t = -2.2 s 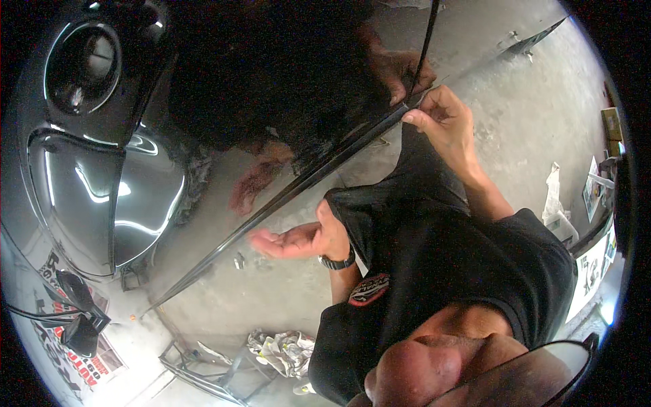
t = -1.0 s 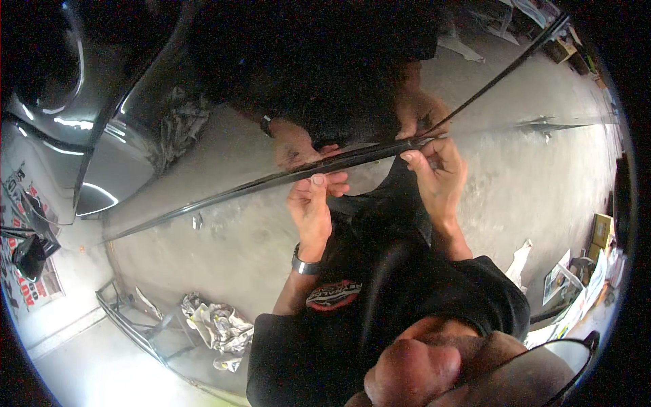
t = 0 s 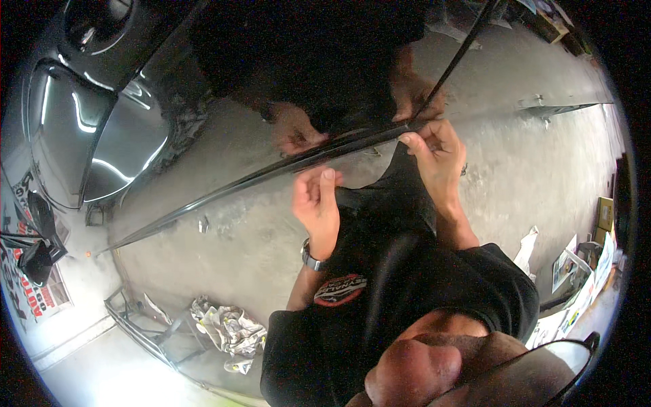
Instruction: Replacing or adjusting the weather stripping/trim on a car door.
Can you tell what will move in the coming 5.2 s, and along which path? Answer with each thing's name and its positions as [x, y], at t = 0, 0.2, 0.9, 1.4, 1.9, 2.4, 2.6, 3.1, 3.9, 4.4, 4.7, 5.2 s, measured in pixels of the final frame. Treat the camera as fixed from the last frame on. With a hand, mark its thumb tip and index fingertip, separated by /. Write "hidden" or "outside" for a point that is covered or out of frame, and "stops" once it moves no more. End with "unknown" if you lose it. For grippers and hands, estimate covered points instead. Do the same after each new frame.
long black door trim strip: [285, 166] [281, 167] [286, 165] [291, 163] [289, 165] [290, 170] [293, 171] [279, 169] [286, 168] [281, 171] [275, 171] [270, 172]
left hand: [328, 174]/[323, 170] [319, 179]/[230, 196] unknown
right hand: [403, 134]/[422, 139] [401, 135]/[420, 138] [401, 137]/[421, 134] [378, 156]/[410, 129] [342, 157]/[418, 122] [334, 158]/[400, 119] [327, 160]/[403, 121] unknown

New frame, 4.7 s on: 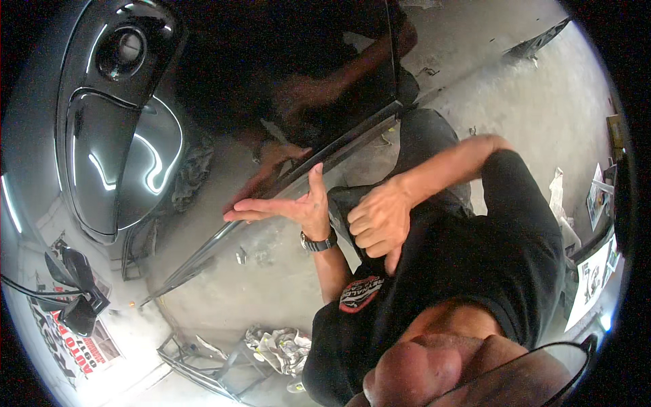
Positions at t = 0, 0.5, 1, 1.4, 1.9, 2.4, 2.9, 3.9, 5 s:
long black door trim strip: [287, 180] [283, 183] [286, 181] [286, 180] [300, 169] [310, 165] [283, 183] [257, 196] [285, 180]
left hand: [323, 162]/[232, 207] [312, 170]/[223, 223] [315, 170]/[221, 219] unknown
right hand: [390, 273]/[382, 237] [365, 225]/[357, 189] [341, 232]/[350, 208] [332, 220]/[342, 197] [388, 122]/[409, 103] [382, 125]/[403, 114] [380, 114]/[402, 105] [396, 99]/[416, 96] [387, 117]/[406, 112]

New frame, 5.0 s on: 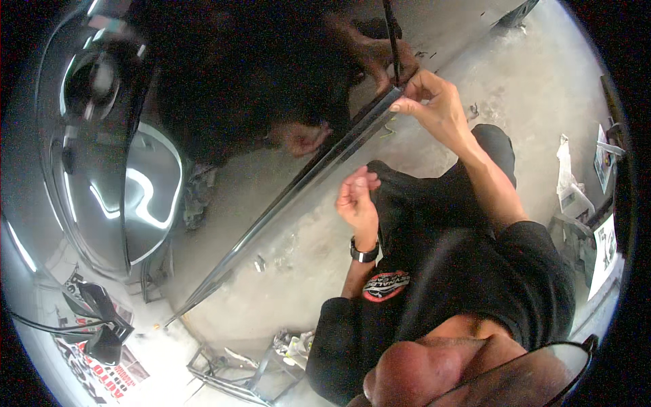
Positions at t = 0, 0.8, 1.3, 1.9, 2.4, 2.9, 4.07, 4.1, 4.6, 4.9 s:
long black door trim strip: [295, 186] [316, 166] [320, 163] [283, 187] [294, 188] [293, 188] [295, 187] [295, 188] [290, 191] [280, 203]
left hand: [361, 178]/[363, 170] [330, 164]/[343, 160] [329, 155]/[337, 156] [360, 182]/[358, 177] [402, 193]/[375, 181] [410, 180]/[390, 162] [364, 161]/[343, 146] [365, 162]/[344, 145] [288, 219]/[255, 229] [298, 210]/[257, 241]
right hand: [391, 106]/[410, 98] [390, 112]/[408, 103] [394, 104]/[411, 100] [371, 100]/[387, 99] [381, 105]/[405, 110] [391, 108]/[413, 116] [391, 108]/[410, 115] [391, 108]/[410, 115] [392, 106]/[409, 113] [395, 102]/[408, 111]

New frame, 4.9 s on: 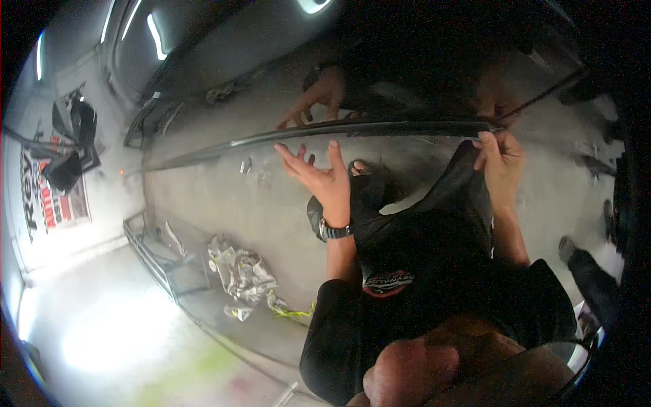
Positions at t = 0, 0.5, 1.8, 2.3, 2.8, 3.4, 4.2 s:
long black door trim strip: [328, 128] [310, 128] [340, 113] [352, 113] [369, 105] [364, 103] [356, 113]
left hand: [335, 145]/[278, 146] [319, 143]/[277, 138] [380, 119]/[298, 129] [400, 140]/[398, 130] [395, 118]/[407, 119] [390, 121]/[404, 117] unknown
right hand: [480, 132]/[482, 146] [483, 129]/[485, 145] [464, 118]/[471, 138] [474, 115]/[476, 136] [483, 119]/[484, 140] [478, 122]/[483, 135] [419, 129]/[434, 135]

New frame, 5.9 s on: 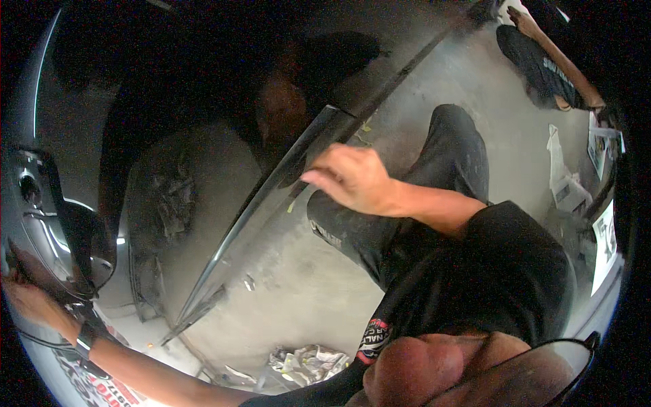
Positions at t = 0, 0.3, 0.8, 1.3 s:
right hand: [307, 180]/[320, 168] [334, 142]/[353, 121] [331, 155]/[344, 148] [328, 178]/[326, 135]

